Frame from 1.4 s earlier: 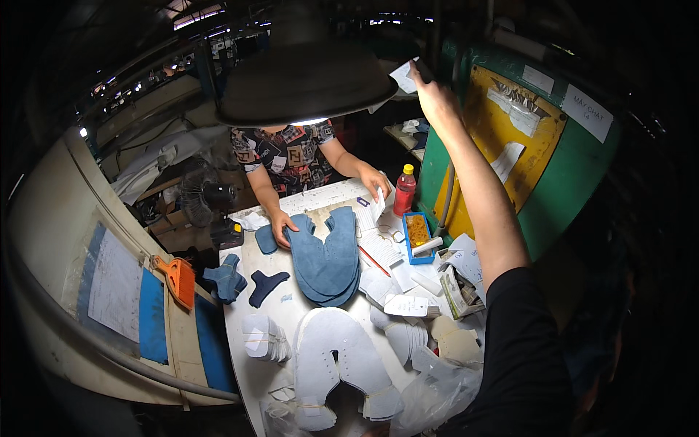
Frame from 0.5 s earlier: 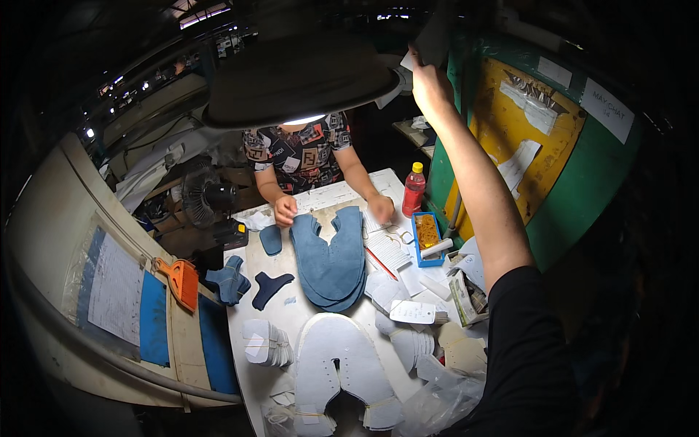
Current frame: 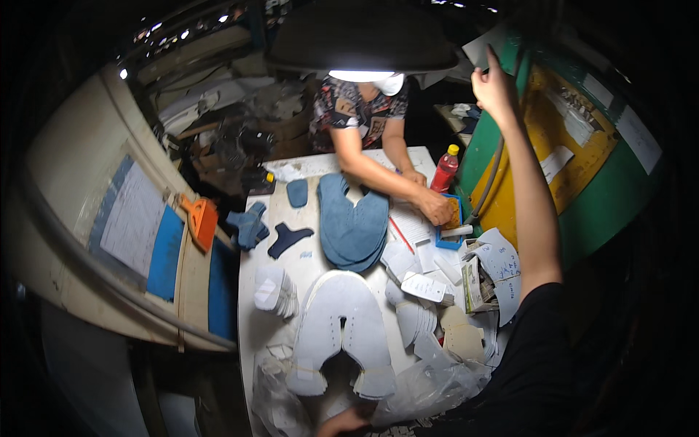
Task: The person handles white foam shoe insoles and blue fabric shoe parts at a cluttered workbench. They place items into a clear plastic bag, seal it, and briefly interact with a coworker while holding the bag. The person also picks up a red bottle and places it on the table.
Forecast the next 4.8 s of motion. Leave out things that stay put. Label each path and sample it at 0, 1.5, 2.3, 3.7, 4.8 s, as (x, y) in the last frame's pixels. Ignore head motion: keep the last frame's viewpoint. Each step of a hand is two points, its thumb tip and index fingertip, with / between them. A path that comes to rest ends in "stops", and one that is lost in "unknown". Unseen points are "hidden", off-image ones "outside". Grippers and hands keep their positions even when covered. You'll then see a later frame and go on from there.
clear plastic bag: (431, 391) outside outside outside outside
banded stack of white foam shoe pieces: (415, 320) (415, 320) (415, 320) (409, 293) outside
white rounded label tag: (424, 287) (393, 255) hidden hidden hidden
left hand: (372, 420)/(380, 403) outside outside outside outside
right hand: (477, 67)/(487, 46) (386, 277)/(402, 242) (395, 289)/(414, 251) (401, 259)/(420, 245) outside

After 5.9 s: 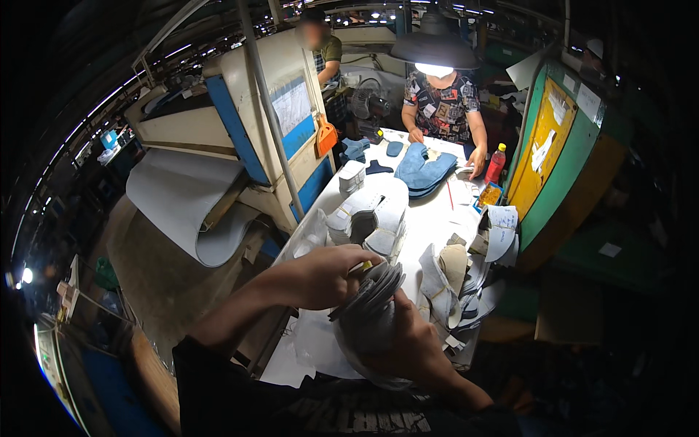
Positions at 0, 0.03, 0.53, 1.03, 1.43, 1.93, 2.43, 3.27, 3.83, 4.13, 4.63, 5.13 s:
clear plastic bag: (328, 341) (327, 341) (347, 343) (359, 293) (347, 252) (374, 274) (381, 299) (369, 320) stops
banded stack of white foam shoe pieces: (369, 306) (369, 306) (373, 322) (377, 293) (383, 268) (371, 278) (381, 268) (360, 295) (369, 292) stops
yellow pen: (362, 267) (361, 268) (352, 305) (343, 335) (314, 344) (282, 355) (335, 389) (350, 382) (310, 304) (322, 307) (298, 330) (297, 325)
left hand: (351, 284)/(381, 262) (351, 285)/(380, 262) (365, 306)/(391, 268) (417, 366)/(450, 324) (398, 355)/(414, 320) (348, 381)/(355, 365) (334, 404)/(350, 399) (348, 392)/(356, 386) (323, 304)/(318, 288) (335, 308)/(328, 286) (309, 314)/(312, 301) (307, 317)/(311, 306)
right hand: (363, 349)/(395, 288) (365, 349)/(396, 286) (368, 360)/(385, 314) (372, 333)/(393, 304) (370, 316)/(389, 290) (365, 290)/(383, 267) (372, 315)/(386, 292) (388, 327)/(391, 319) (464, 357)/(444, 380) (379, 364)/(380, 364) (464, 293)/(460, 285) (477, 283)/(476, 278)

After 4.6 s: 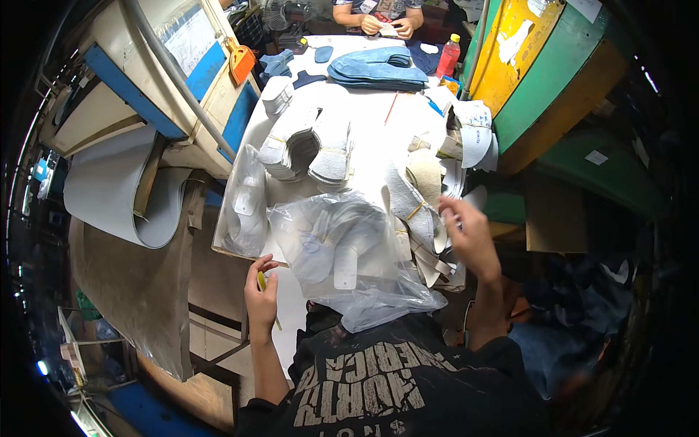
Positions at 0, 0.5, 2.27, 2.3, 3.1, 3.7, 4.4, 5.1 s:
clear plastic bag: (347, 257) (347, 257) (333, 265) (333, 265) (334, 259) (336, 259) (342, 260) (333, 253)
yellow pen: (268, 297) (265, 293) hidden hidden (294, 279) (294, 305) (298, 309) (285, 316)
left hand: (273, 275)/(270, 258) (272, 280)/(271, 264) (296, 279)/(292, 250) (296, 279)/(292, 250) (297, 277)/(291, 246) (310, 286)/(304, 255) (311, 293)/(318, 266) (319, 300)/(321, 272)
right hand: (447, 211)/(439, 202) (457, 195)/(455, 189) (417, 247)/(412, 235) (419, 245)/(413, 234) (397, 275)/(402, 269) (401, 268)/(407, 265) (404, 247)/(411, 248) (346, 264)/(312, 251)

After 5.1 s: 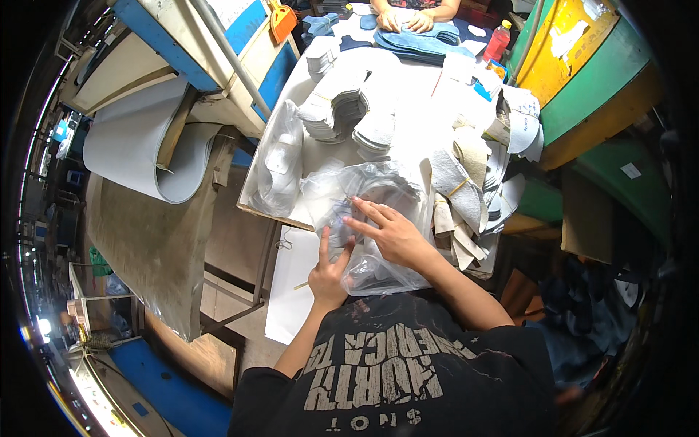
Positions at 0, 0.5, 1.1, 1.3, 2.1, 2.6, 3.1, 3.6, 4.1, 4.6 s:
yellow pen: (308, 283) (307, 285) (309, 286) (322, 250) (308, 248) (309, 254) (308, 253) (308, 242) (321, 254) (320, 258)
left hand: (345, 270)/(352, 240) (348, 264)/(352, 237) (347, 263)/(352, 238) (332, 239)/(321, 224) (304, 214)/(306, 216) (311, 223)/(311, 223) (311, 225)/(311, 226) (316, 231)/(311, 225) (339, 248)/(328, 219) (332, 252)/(318, 218)
right hand: (379, 235)/(346, 217) (383, 236)/(355, 223) (378, 236)/(359, 220) (379, 236)/(361, 219) (405, 220)/(399, 204) (370, 243)/(364, 230) (370, 243)/(372, 242) (369, 242)/(369, 240) (369, 246)/(367, 243) (370, 246)/(358, 238)

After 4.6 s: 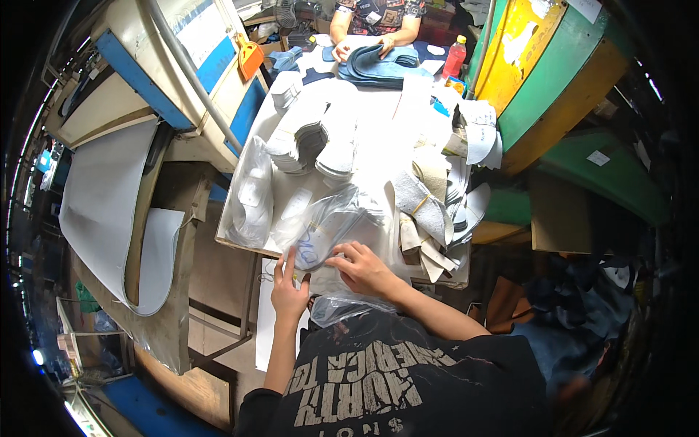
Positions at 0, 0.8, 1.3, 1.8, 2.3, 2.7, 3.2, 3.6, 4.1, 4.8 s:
clear plastic bag: (341, 249) (344, 239) (344, 239) (338, 242) (341, 259) (336, 271) (332, 282) (341, 265) (349, 251) (352, 251)
red bottle with yellow cap: (453, 59) (453, 59) (453, 59) (453, 59) (453, 59) (453, 59) (456, 59) (467, 53) (494, 247) (493, 302)
yellow pen: (297, 285) (281, 287) (329, 238) (391, 188) (370, 168) stops
left hand: (308, 278)/(291, 247) (266, 268)/(271, 255) (299, 234)/(300, 210) (291, 235)/(286, 232) (293, 249)/(290, 247) (291, 256)/(287, 253) (287, 257)/(283, 258) (289, 246)/(287, 244) (291, 230)/(291, 234) (291, 222)/(291, 229)
right hand: (342, 269)/(330, 262) (358, 245)/(348, 238) (338, 247)/(336, 244) (381, 201)/(392, 189) (393, 124)/(407, 119) (454, 38)/(465, 27) (466, 41)/(472, 36) (507, 37)/(518, 30) (556, 217)/(562, 198) (561, 278)/(559, 256)

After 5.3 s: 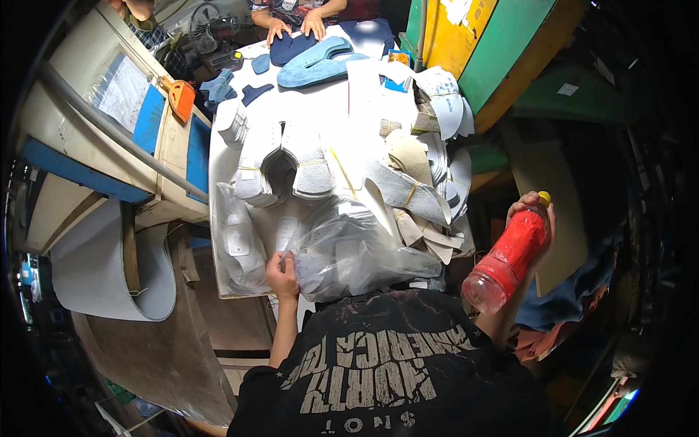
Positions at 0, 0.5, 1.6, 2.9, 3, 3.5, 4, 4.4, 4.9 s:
clear plastic bag: (355, 257) (352, 249) (342, 258) (336, 256) (337, 256) (336, 256) (332, 257) (328, 258) (326, 258)
red bottle with yellow cap: (508, 255) (467, 212) (374, 193) stops
left hand: (288, 253)/(288, 258) (284, 259)/(286, 266) (287, 269)/(275, 269) (295, 275)/(299, 270) (291, 275)/(301, 270) (284, 275)/(302, 269) (280, 276)/(297, 266) stops
right hand: (552, 205)/(541, 191) (510, 180)/(517, 163) (382, 178)/(385, 165) (342, 281)/(308, 285) (341, 278)/(305, 278) (345, 275)/(309, 276) (344, 262)/(309, 263) (332, 267)/(296, 267) (338, 259)/(303, 259)

